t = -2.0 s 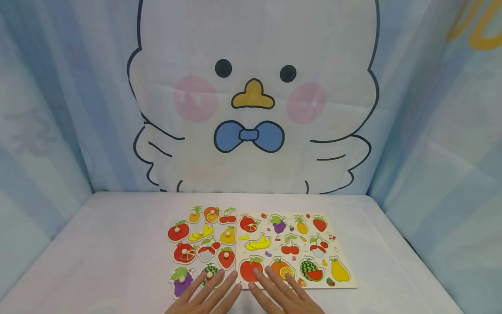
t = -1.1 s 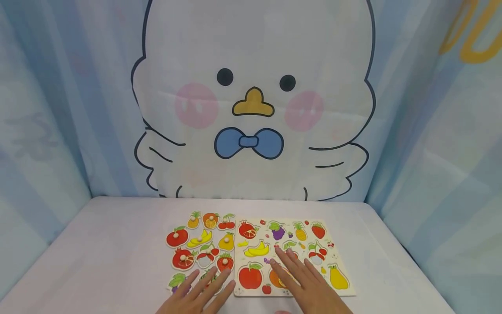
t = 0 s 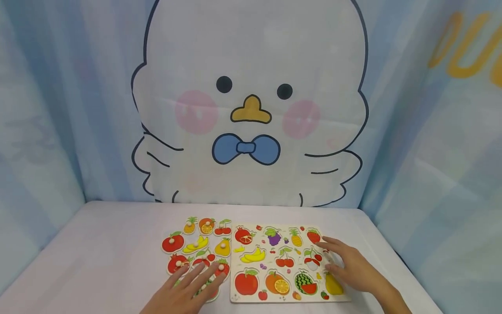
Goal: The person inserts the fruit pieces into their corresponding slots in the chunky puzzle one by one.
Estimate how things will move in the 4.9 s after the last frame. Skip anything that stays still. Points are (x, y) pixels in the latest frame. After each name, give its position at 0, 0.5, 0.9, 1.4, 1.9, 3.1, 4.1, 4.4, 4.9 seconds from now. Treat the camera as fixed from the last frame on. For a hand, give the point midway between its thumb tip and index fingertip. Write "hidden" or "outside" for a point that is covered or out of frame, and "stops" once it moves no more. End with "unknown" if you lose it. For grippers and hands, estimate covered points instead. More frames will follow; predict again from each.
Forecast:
left hand: (225, 301) (224, 304) (222, 306) (213, 288) (198, 260) (183, 265) (183, 265) (182, 265) (185, 261)

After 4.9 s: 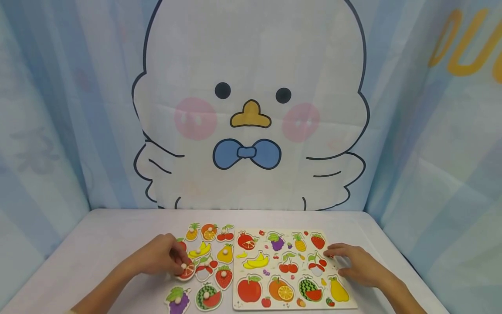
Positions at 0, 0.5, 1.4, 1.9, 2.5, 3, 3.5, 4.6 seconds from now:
red pomegranate puzzle piece: (185, 270) (197, 263) (221, 252) (232, 248) (239, 246) (243, 244) (246, 244) (247, 243)
left hand: (188, 268) (200, 261) (226, 249) (237, 246) (242, 243) (246, 242) stops

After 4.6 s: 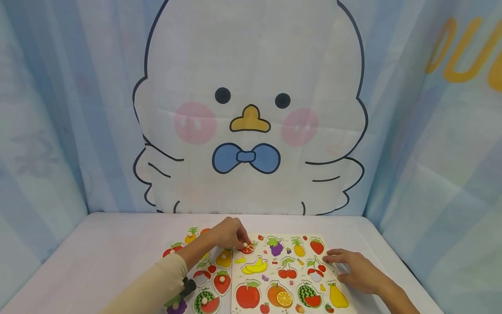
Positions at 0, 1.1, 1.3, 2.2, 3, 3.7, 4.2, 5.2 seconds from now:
purple grape puzzle piece: (178, 307) (178, 307) (178, 307) (178, 307) (179, 308) (179, 308) (179, 307) (198, 296)
left hand: (249, 244) (238, 254) (233, 260) (197, 286) (182, 306) (182, 305) (183, 304) (205, 291)

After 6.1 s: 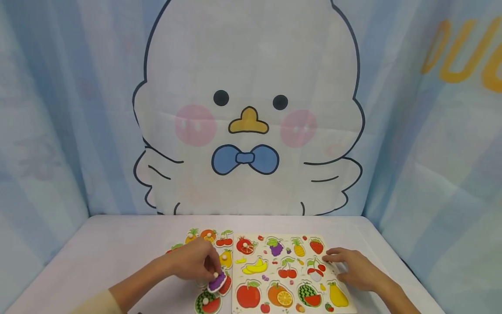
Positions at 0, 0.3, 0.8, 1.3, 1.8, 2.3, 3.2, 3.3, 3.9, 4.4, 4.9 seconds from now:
purple grape puzzle piece: (216, 281) (222, 274) (233, 266) (241, 260) (246, 258) (254, 254) (267, 250) (268, 250) (273, 249) stops
left hand: (221, 276) (227, 270) (236, 262) (245, 257) (250, 255) (258, 252) (271, 246) (271, 246) (275, 245) (278, 245) (280, 245)

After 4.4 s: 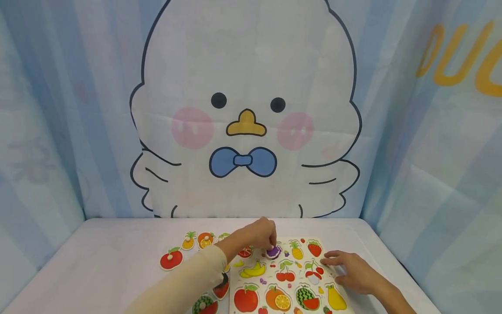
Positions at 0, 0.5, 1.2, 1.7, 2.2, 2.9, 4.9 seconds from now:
left hand: (276, 247) (278, 247) (277, 248) (277, 248) (278, 248) (263, 247) (196, 241)

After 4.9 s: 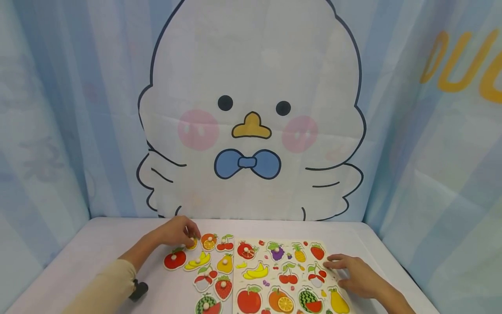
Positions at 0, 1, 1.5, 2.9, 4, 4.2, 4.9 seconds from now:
yellow pineapple puzzle piece: (192, 243) (192, 244) (192, 243) (199, 238) (230, 241) (237, 242) (250, 246)
left hand: (200, 241) (197, 240) (196, 241) (204, 236) (234, 239) (240, 240) (253, 243)

